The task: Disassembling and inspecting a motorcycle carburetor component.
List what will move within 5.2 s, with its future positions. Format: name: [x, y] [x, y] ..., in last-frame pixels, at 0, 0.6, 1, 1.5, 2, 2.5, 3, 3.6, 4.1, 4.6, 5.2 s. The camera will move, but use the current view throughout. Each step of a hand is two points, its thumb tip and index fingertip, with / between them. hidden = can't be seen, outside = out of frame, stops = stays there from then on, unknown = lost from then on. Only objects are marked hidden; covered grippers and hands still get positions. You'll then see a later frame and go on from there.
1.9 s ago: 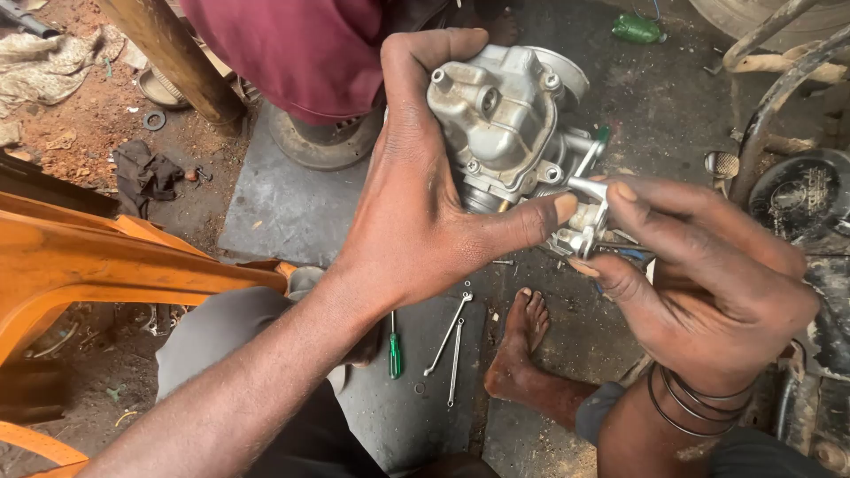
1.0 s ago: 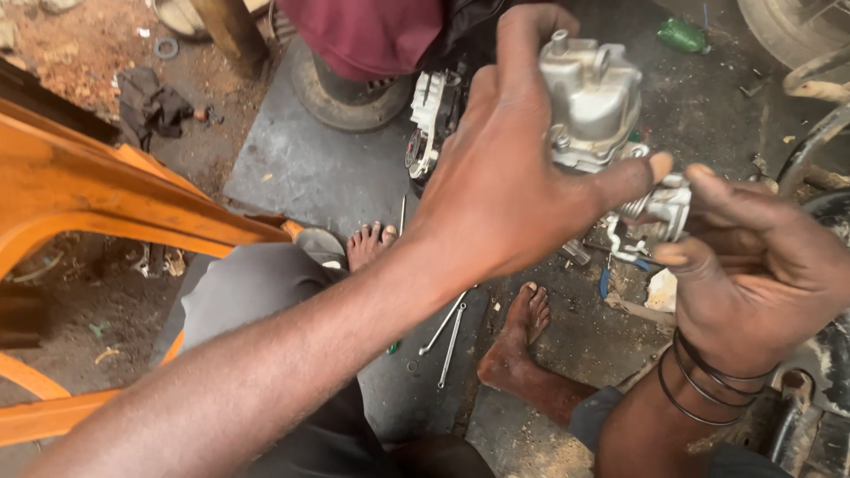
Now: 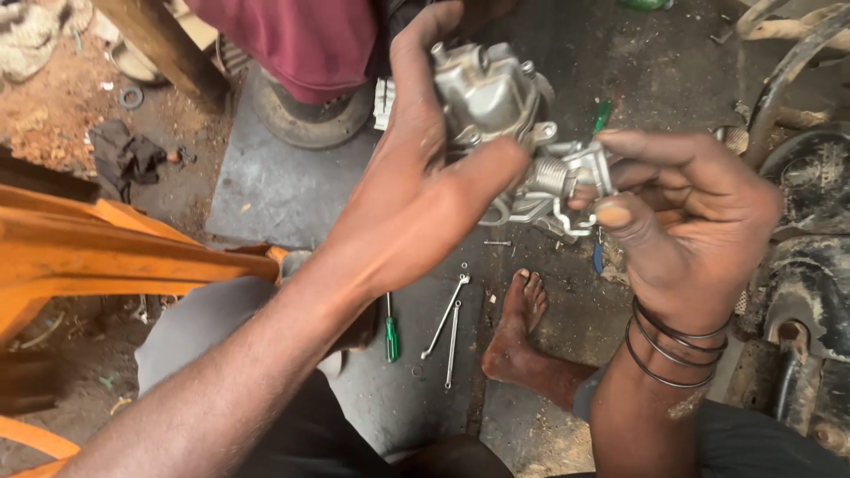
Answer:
silver motorcycle carburetor: [505, 139] [515, 137] [521, 142] [536, 193] [528, 193] [514, 151] [504, 148] [519, 192] [513, 210] [514, 216] [520, 230]
small metal throttle cam: [594, 173] [600, 190] [610, 193] [608, 173] [595, 171] [539, 245] [561, 249] [542, 250] [532, 260] [537, 272] [609, 208]
left hand: [516, 150]/[450, 2] [501, 195]/[464, 8] [550, 186]/[477, 29] [573, 159]/[479, 119] [556, 134]/[479, 125] [483, 116]/[442, 74] [489, 117]/[444, 30] [491, 100]/[501, 101] [490, 115]/[497, 120] [503, 128]/[492, 126] [504, 126]/[497, 135]
right hand: [599, 202]/[615, 148] [592, 223]/[639, 150] [601, 217]/[651, 149] [607, 186]/[645, 135] [601, 194]/[627, 143] [538, 277]/[616, 186] [562, 277]/[629, 200] [545, 303]/[598, 198] [530, 320]/[557, 215] [522, 309]/[534, 231] [619, 246]/[627, 191]

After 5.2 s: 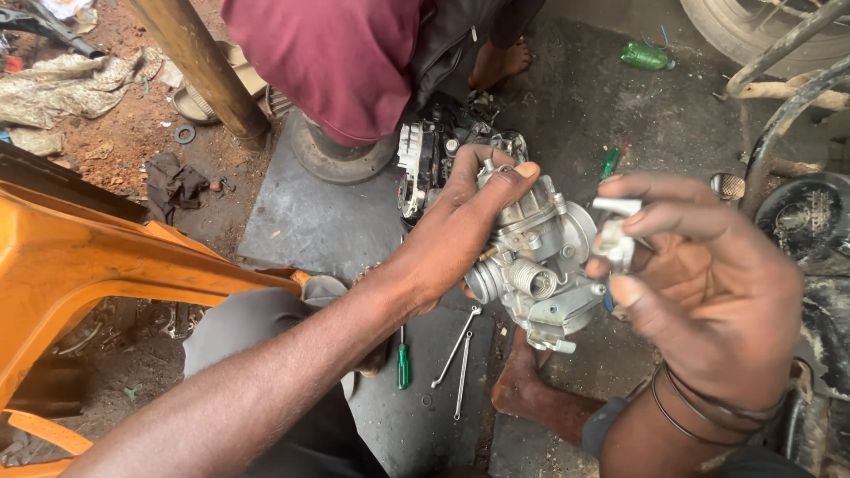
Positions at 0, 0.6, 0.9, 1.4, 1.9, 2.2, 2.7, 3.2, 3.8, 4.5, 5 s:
silver motorcycle carburetor: [535, 259] [533, 261] [534, 261] [532, 271] [532, 267] [542, 260] [554, 288] [573, 267] [562, 280] [548, 237] [541, 241]
small metal throttle cam: [614, 239] [624, 242] [612, 243] [561, 305] [585, 261] [657, 187] [637, 274] [663, 269] [638, 280] [634, 220] [665, 244]
left hand: [523, 168]/[516, 176] [526, 170]/[515, 179] [530, 172]/[515, 179] [533, 182]/[502, 172] [533, 178]/[500, 184] [521, 168]/[507, 191] [539, 195]/[519, 191] [568, 266]/[507, 163] [570, 244]/[522, 179] [574, 234]/[493, 146] [585, 248]/[529, 144]
right hand: [623, 272]/[628, 225] [624, 273]/[657, 189] [619, 260]/[615, 232] [578, 309]/[583, 297] [615, 255]/[618, 237] [661, 204]/[672, 168] [600, 348]/[578, 282] [600, 303]/[609, 247] [574, 313]/[587, 256] [570, 254]/[579, 219] [611, 283]/[567, 234]

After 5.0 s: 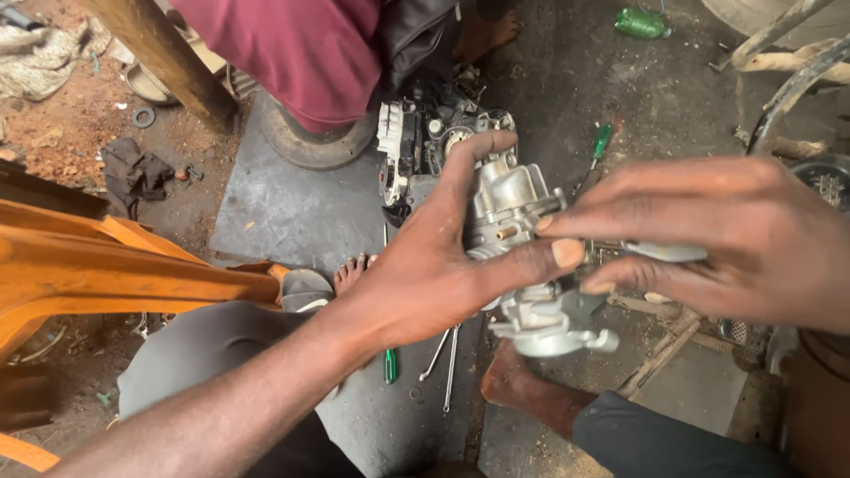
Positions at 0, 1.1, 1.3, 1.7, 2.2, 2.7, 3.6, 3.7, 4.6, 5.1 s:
silver motorcycle carburetor: [525, 250] [504, 235] [504, 227] [500, 214] [502, 237] [497, 259] [502, 268] [498, 267] [496, 206] [494, 208]
small metal throttle cam: [661, 251] [628, 259] [628, 253] [652, 253] [702, 229] [673, 244] [617, 273] [608, 278] [617, 227] [599, 216]
left hand: [573, 262]/[512, 136] [570, 260]/[485, 124] [577, 254]/[481, 109] [551, 225]/[472, 98] [531, 232]/[495, 127] [538, 252]/[498, 147] [513, 181]/[487, 159] [518, 178]/[490, 156] [535, 231]/[457, 102] [534, 253]/[452, 110]
right hand: [601, 292]/[553, 239] [555, 271]/[543, 225] [552, 269]/[545, 219] [567, 264]/[562, 202] [624, 302]/[571, 250] [568, 289]/[561, 242] [551, 317]/[528, 266] [552, 306]/[530, 281] [542, 236]/[545, 199] [536, 206]/[536, 193]

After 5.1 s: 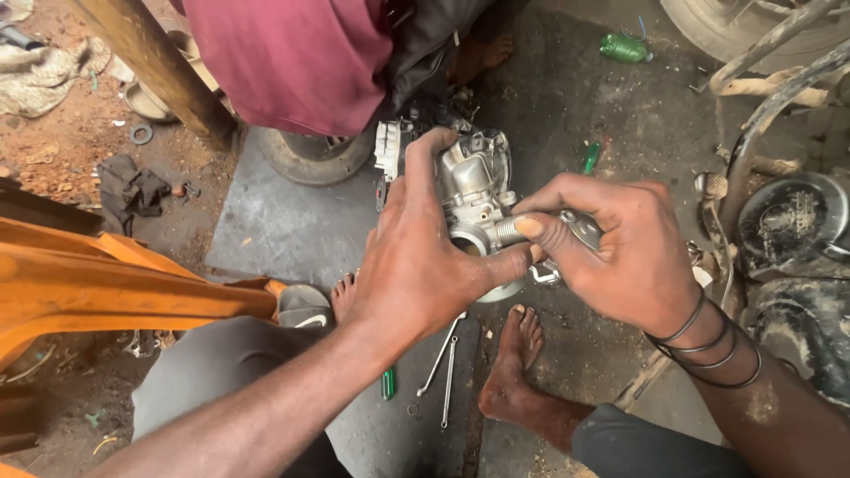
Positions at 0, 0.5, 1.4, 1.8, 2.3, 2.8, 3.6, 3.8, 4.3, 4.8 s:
silver motorcycle carburetor: [482, 222] [483, 225] [486, 236] [488, 242] [496, 249] [501, 272] [491, 284] [493, 287] [496, 291] [497, 296]
small metal throttle cam: [580, 230] [576, 226] [588, 242] [596, 251] [621, 266] [630, 256] [608, 312] [606, 311] hidden hidden
left hand: [520, 265]/[442, 131] [525, 256]/[452, 136] [520, 277]/[478, 141] [522, 281]/[482, 139] [522, 290]/[498, 137] [533, 321]/[522, 164] [536, 332]/[512, 186] [540, 338]/[519, 193] [540, 345]/[521, 195] [536, 339]/[526, 198]
right hand: [522, 220]/[521, 208] [519, 222]/[520, 228] [534, 254]/[535, 226] [549, 260]/[538, 235] [571, 301]/[556, 240] [590, 317]/[533, 283] [548, 321]/[532, 273] [548, 327]/[533, 277] [547, 320]/[528, 278] [571, 308]/[535, 266]

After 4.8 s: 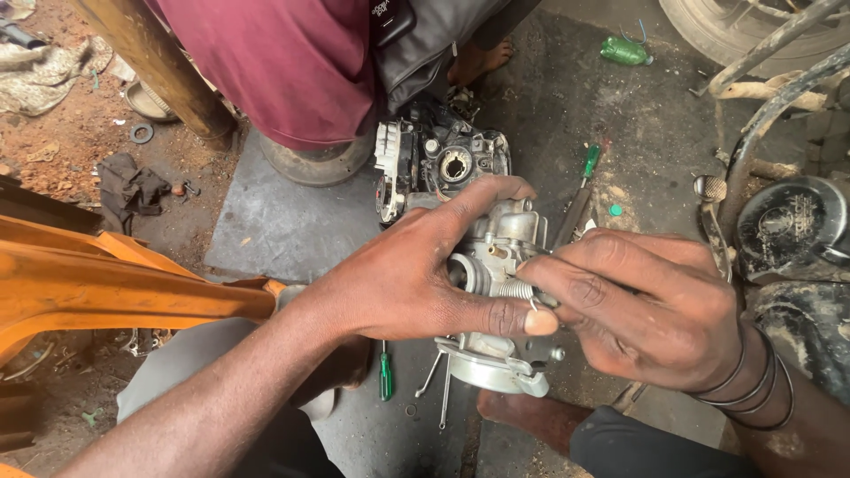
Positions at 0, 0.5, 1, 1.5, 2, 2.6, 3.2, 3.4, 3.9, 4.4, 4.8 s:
silver motorcycle carburetor: [497, 289] [499, 296] [495, 301] [496, 302] [495, 299] [500, 296] [496, 301] [495, 302] [499, 307] [498, 321] [504, 329]
small metal throttle cam: hidden hidden hidden hidden [597, 328] [602, 322] [607, 315] [618, 312] [641, 267] [592, 336] [587, 338]
left hand: [535, 330]/[526, 195] [531, 328]/[530, 200] [524, 334]/[531, 203] [535, 339]/[535, 209] [550, 323]/[538, 200] [537, 334]/[538, 200] [540, 307]/[530, 199] [542, 311]/[533, 202] [541, 314]/[536, 207] [539, 334]/[537, 220] [545, 346]/[547, 225]
right hand: [570, 301]/[534, 259] [571, 308]/[537, 264] [544, 319]/[531, 270] [552, 321]/[533, 286] [531, 298]/[542, 260] [557, 322]/[539, 282] [536, 302]/[540, 259] [543, 327]/[543, 264] [634, 321]/[595, 253] [603, 359]/[570, 274] [594, 348]/[569, 284]

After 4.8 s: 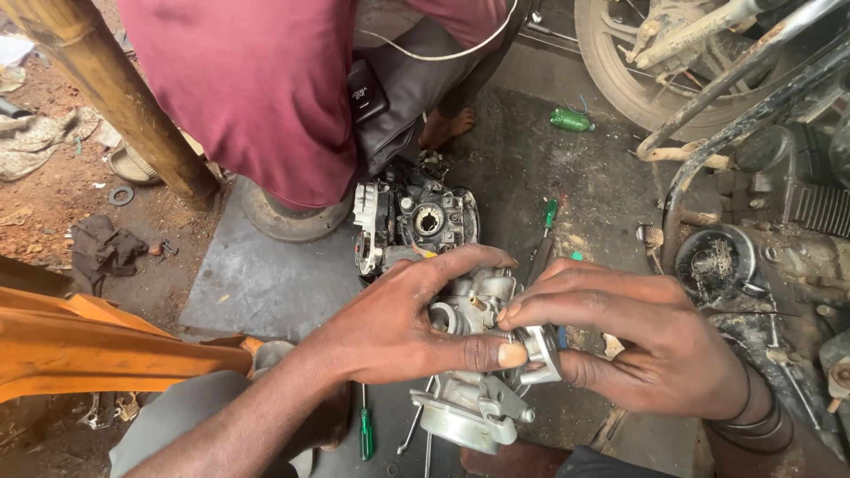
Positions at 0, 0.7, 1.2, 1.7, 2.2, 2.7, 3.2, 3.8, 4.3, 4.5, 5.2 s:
silver motorcycle carburetor: [474, 356] [473, 368] [480, 374] [482, 372] [484, 365] [484, 369] [476, 372] [481, 365] [476, 366] stops
small metal throttle cam: [541, 355] [532, 387] [567, 386] [549, 394] [541, 366] [536, 378] [536, 387] [537, 380] [534, 396] [534, 400] [520, 422]
left hand: [508, 365]/[505, 265] [508, 384]/[509, 279] [509, 398]/[518, 282] [518, 405]/[526, 287] [509, 389]/[523, 272] [510, 399]/[525, 279] [513, 400]/[525, 283] [520, 393]/[524, 267] [499, 407]/[528, 269] [494, 411]/[533, 271] [488, 420]/[529, 263]
right hand: [548, 363]/[522, 309] [547, 386]/[515, 344] [575, 395]/[552, 360] [569, 437]/[528, 348] [542, 440]/[528, 330] [549, 435]/[517, 329] [549, 442]/[503, 349] [552, 436]/[516, 337] [550, 453]/[512, 351] [547, 457]/[511, 356] [527, 452]/[500, 375]

